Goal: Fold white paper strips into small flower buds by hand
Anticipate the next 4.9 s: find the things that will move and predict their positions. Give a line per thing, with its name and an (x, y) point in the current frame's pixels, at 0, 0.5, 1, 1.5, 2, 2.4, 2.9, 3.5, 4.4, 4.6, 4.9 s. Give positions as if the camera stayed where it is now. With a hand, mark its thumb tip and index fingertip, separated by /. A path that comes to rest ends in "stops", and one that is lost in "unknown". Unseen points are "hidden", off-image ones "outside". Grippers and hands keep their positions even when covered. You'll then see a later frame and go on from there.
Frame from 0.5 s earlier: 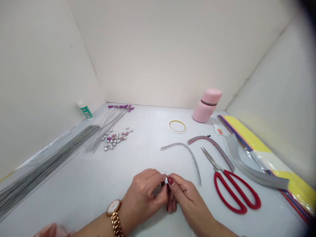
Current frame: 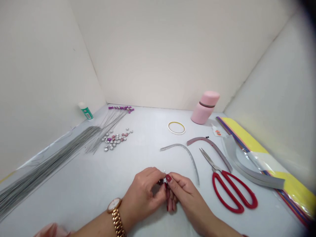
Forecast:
small folded white paper star: (165, 180) (166, 175) stops
left hand: (164, 185)/(169, 182) (161, 181)/(168, 180) (160, 182)/(166, 184) (160, 177)/(168, 175) (161, 179)/(168, 170) (160, 181)/(169, 173) (162, 182)/(170, 176) (162, 178)/(170, 177) (162, 177)/(168, 174) (163, 178)/(169, 174) (162, 179)/(170, 182)
right hand: (167, 175)/(167, 191) (170, 178)/(165, 177) (170, 182)/(164, 183) (170, 175)/(166, 180) (169, 178)/(164, 178) (170, 180)/(162, 178) (172, 181)/(165, 182) (171, 180)/(164, 179) (169, 176)/(165, 175) (170, 175)/(165, 176) (170, 178)/(163, 175)

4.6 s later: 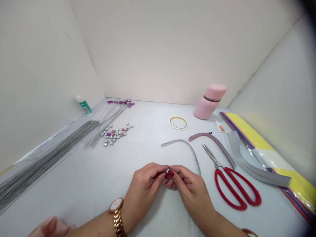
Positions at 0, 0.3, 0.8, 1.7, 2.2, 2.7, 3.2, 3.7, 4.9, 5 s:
left hand: (164, 175)/(171, 171) (163, 175)/(171, 179) (167, 176)/(168, 175) (167, 174)/(171, 177) (168, 174)/(171, 171) (164, 175)/(169, 178) (164, 179)/(170, 182) (164, 175)/(170, 176) stops
right hand: (172, 172)/(166, 172) (172, 175)/(164, 172) (174, 175)/(166, 171) (174, 176)/(166, 173) (177, 175)/(168, 170) (174, 177)/(167, 171) (175, 181)/(167, 180) (176, 178)/(168, 169) (178, 173)/(171, 175) (178, 170)/(170, 175)

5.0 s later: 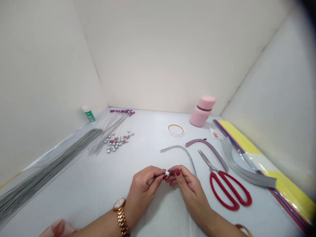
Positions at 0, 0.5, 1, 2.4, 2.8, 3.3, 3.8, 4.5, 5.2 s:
small folded white paper star: (167, 173) (165, 173) (166, 169) (130, 144) stops
thin bundle of white paper strips: (186, 150) (186, 150) (186, 150) (186, 150) (188, 152) (168, 197) (166, 191) (212, 163) (190, 149)
single white paper strip: hidden hidden hidden hidden hidden hidden hidden (141, 155) (147, 161)
left hand: (163, 176)/(168, 176) (165, 180)/(170, 178) (160, 176)/(163, 176) outside (165, 203)/(171, 206) (157, 171)/(155, 174) (157, 169)/(157, 182) (132, 150)/(136, 151) (127, 145)/(131, 148)
right hand: (175, 172)/(168, 177) (168, 177)/(165, 182) (167, 176)/(164, 187) (197, 161)/(192, 156) (187, 152)/(187, 146) (157, 173)/(161, 179) (158, 171)/(159, 181) (211, 150)/(210, 154) (162, 170)/(160, 181)

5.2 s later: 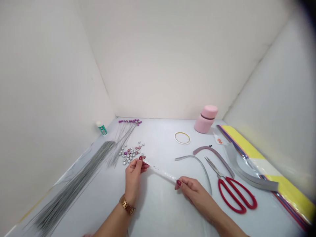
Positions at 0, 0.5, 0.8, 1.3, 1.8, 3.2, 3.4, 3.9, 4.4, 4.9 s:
single white paper strip: (162, 173) (170, 176) (171, 187) (166, 176) (173, 180) (173, 196) (175, 197) (177, 201) (173, 181) (171, 195)
left hand: (143, 159)/(146, 161) (135, 158)/(138, 158) (172, 190)/(174, 178) (161, 174)/(163, 180) (166, 183)/(170, 181) (171, 183)/(175, 190) (174, 185)/(177, 188) (176, 190)/(175, 181) (167, 186)/(172, 177) (171, 183)/(173, 181)
right hand: (177, 181)/(176, 191) (180, 180)/(178, 189) (177, 188)/(177, 199) (186, 178)/(184, 173) (181, 179)/(177, 178) (174, 179)/(174, 179) (175, 180)/(176, 179) (178, 182)/(176, 179) (175, 180)/(175, 179) (172, 181)/(174, 182)

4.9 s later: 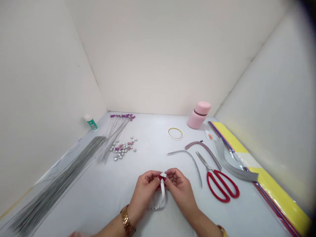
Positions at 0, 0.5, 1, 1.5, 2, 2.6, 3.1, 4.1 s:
single white paper strip: (163, 190) (161, 184) (162, 184) (163, 181) (159, 176) (164, 183) (174, 180) (167, 177)
left hand: (163, 177)/(165, 176) (160, 173)/(158, 169) (156, 169)/(156, 170) (154, 168)/(155, 168) (156, 174)/(157, 173) (160, 180)/(166, 183) (168, 186)/(168, 190) (166, 186)/(169, 197)
right hand: (164, 176)/(166, 176) (164, 177)/(162, 175) (164, 185)/(159, 181) (171, 173)/(170, 178) (160, 180)/(164, 187) (165, 175)/(163, 178) (183, 162)/(182, 163) (168, 172)/(168, 181)

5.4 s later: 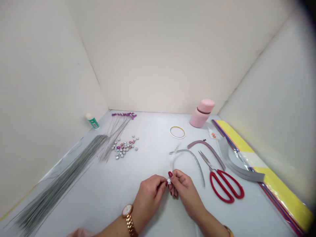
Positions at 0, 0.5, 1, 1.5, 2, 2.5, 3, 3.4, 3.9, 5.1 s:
single white paper strip: (171, 168) (174, 167) (175, 166) (173, 167) (171, 167) (177, 169) (173, 167) (174, 167) (165, 170) (163, 177)
left hand: (165, 184)/(170, 188) (166, 182)/(170, 185) (169, 183)/(169, 182) (170, 181)/(170, 188) (164, 184)/(169, 183) (167, 179)/(168, 188) (168, 181)/(172, 192) (165, 180)/(167, 190) (166, 176)/(166, 186) (161, 181)/(166, 176)

